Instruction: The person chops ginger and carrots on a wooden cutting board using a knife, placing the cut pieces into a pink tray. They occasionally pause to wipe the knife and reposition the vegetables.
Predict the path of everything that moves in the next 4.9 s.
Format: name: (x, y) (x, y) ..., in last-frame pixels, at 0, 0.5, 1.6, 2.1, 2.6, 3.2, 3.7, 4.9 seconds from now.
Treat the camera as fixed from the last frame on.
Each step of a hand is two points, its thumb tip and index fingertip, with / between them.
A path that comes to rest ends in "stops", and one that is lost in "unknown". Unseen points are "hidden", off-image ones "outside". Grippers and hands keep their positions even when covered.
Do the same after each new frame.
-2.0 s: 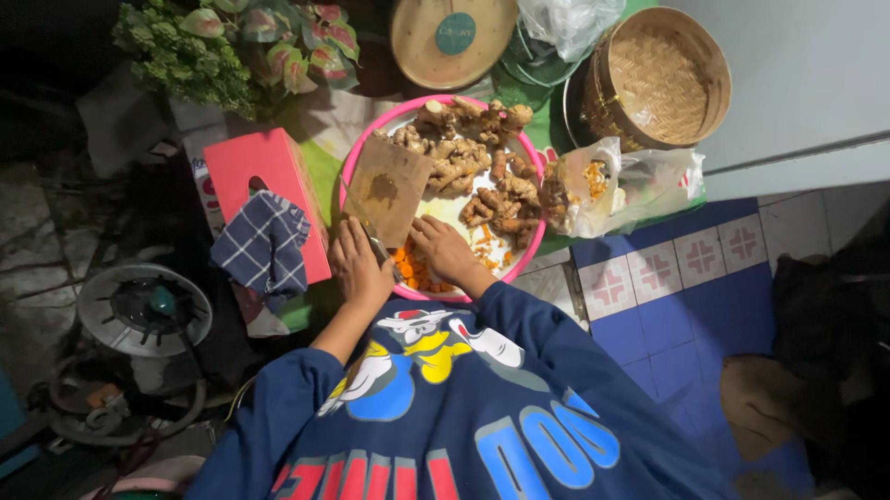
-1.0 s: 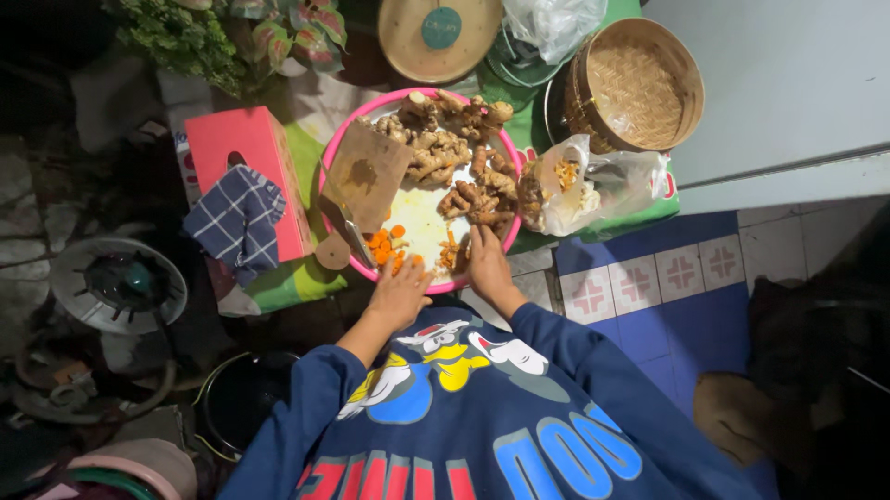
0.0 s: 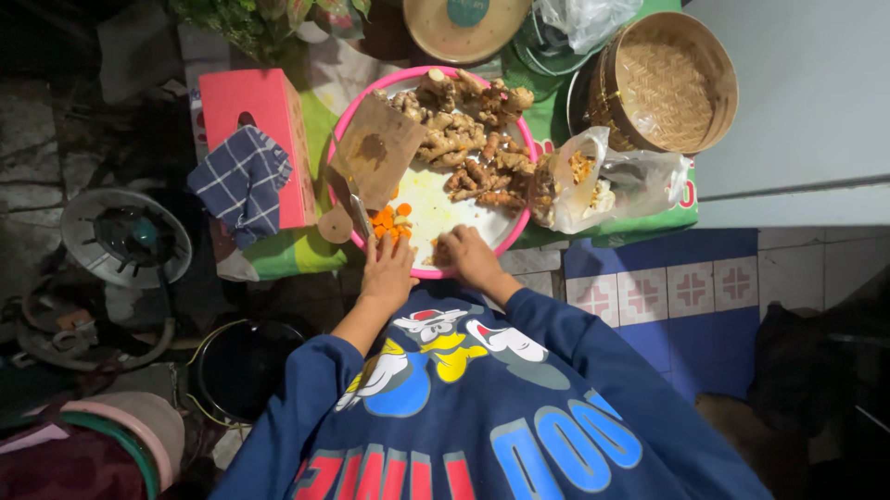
handful of peel scraps: (442, 253) hidden (447, 250) (476, 225) (668, 194) (620, 214) hidden hidden
right hand: (449, 255)/(439, 240) (431, 280)/(428, 267) (451, 251)/(447, 242) (472, 222)/(471, 218) (647, 201)/(656, 187) (642, 197)/(643, 189) (503, 228)/(492, 209) (444, 248)/(421, 234)

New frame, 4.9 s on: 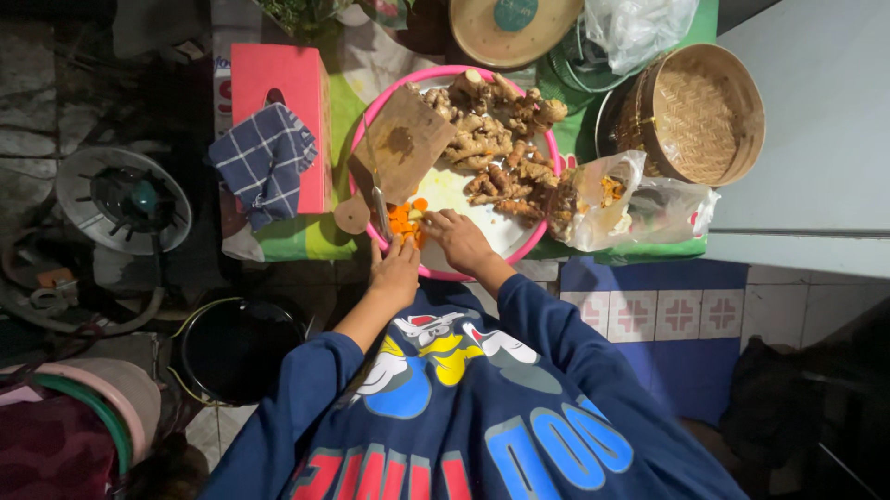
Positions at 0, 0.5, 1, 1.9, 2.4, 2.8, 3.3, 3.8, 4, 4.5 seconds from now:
wooden cutting board: (399, 146) (399, 146) (399, 146) (399, 146) (399, 146) (399, 146) (399, 146) (431, 151) (412, 158) (389, 139)
small clump of peel scraps: (473, 248) (473, 248) (454, 260) (501, 241) (535, 227) (729, 236) (724, 224) hidden hidden hidden
left hand: (415, 285)/(415, 247) (420, 283)/(419, 247) (426, 286)/(425, 251) (418, 283)/(420, 245) (421, 279)/(425, 242) (424, 276)/(430, 238) (425, 273)/(430, 235) (427, 238)/(427, 220) (421, 242)/(418, 226) (382, 226)/(373, 190)
right hand: (443, 240)/(421, 223) (503, 244)/(495, 220) (457, 269)/(458, 253) (475, 246)/(476, 244) (518, 232)/(518, 227) (679, 228)/(687, 224) (696, 218)/(700, 210) (612, 215)/(619, 203) (490, 238)/(497, 224) (394, 234)/(408, 216)

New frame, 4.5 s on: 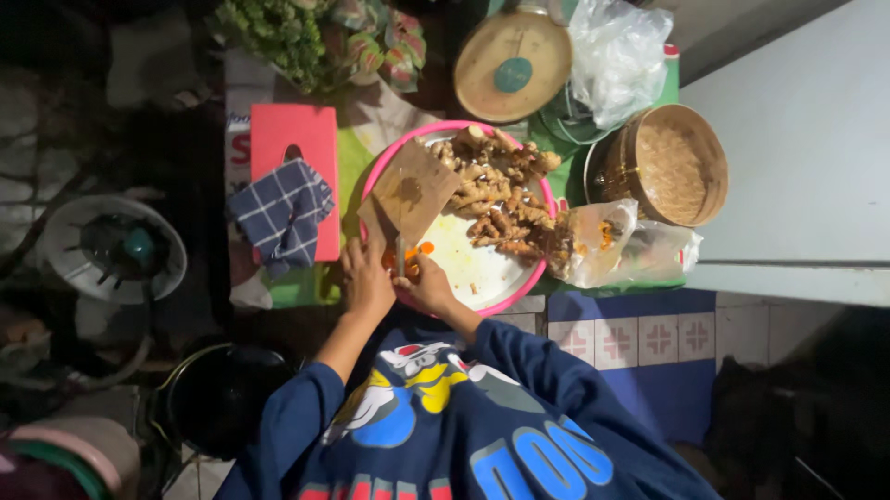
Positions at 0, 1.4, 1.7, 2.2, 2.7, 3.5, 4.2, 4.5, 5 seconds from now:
wooden cutting board: (412, 193) (476, 202) (472, 195) (478, 179) stops
small kitchen knife: (400, 253) (502, 203) (477, 203) (469, 226) (474, 225) (464, 241) (457, 244) (463, 236) (462, 233)
pile of orange slices: (413, 260) (413, 260) (388, 252) (370, 244) (387, 241) stops
left hand: (386, 276)/(376, 242) (369, 273)/(362, 249) (384, 268)/(381, 256) (404, 270)/(406, 265) (378, 234)/(380, 228) (388, 254)/(390, 242) (378, 184)/(382, 161) (386, 199)/(385, 191) (390, 177)/(397, 171)
right hand: (396, 284)/(408, 264) (498, 245)/(513, 235) (487, 247)/(499, 228) (474, 256)/(483, 255) (478, 261)/(481, 266) (459, 265)/(460, 274) (459, 274)/(459, 279) (459, 267)/(459, 268) (460, 261)/(458, 263)

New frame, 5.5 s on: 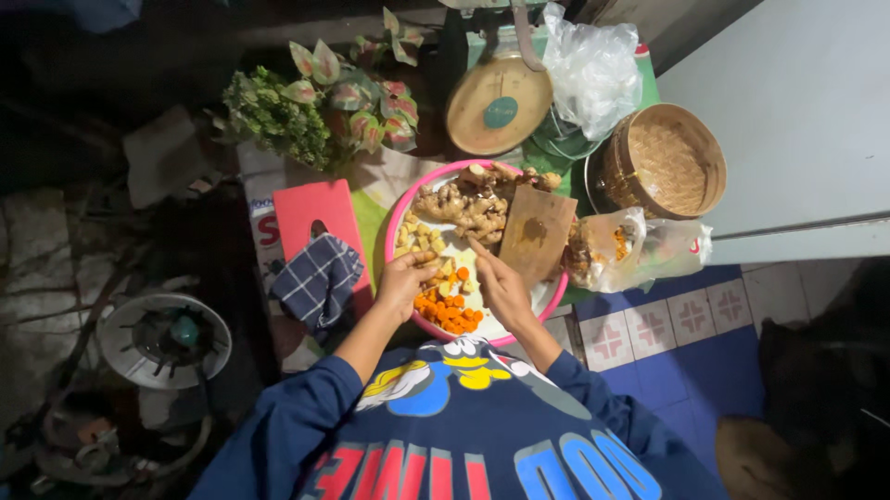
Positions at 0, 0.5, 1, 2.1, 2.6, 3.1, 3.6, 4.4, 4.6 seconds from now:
small kitchen knife: (470, 251) (460, 260) (473, 270) (510, 276) (514, 278) (546, 254) (629, 247) (571, 272) (532, 285)
peeled ginger piece: (434, 262) (443, 253) (453, 248) (495, 263) (503, 288) (492, 277) (511, 277) (524, 271) (525, 271)
left hand: (434, 268)/(435, 256) (441, 264)/(440, 254) (446, 265)/(453, 246) (487, 276)/(491, 268) (500, 289)/(502, 280) (492, 283)/(489, 265) (503, 284)/(503, 267) (516, 286)/(518, 266) (515, 292)/(521, 269)
right hand: (480, 265)/(474, 246) (462, 278)/(468, 241) (478, 289)/(479, 254) (521, 298)/(515, 264) (522, 294)/(517, 270) (563, 276)/(547, 264) (630, 264)/(609, 268) (568, 297)/(568, 267) (550, 308)/(553, 270)

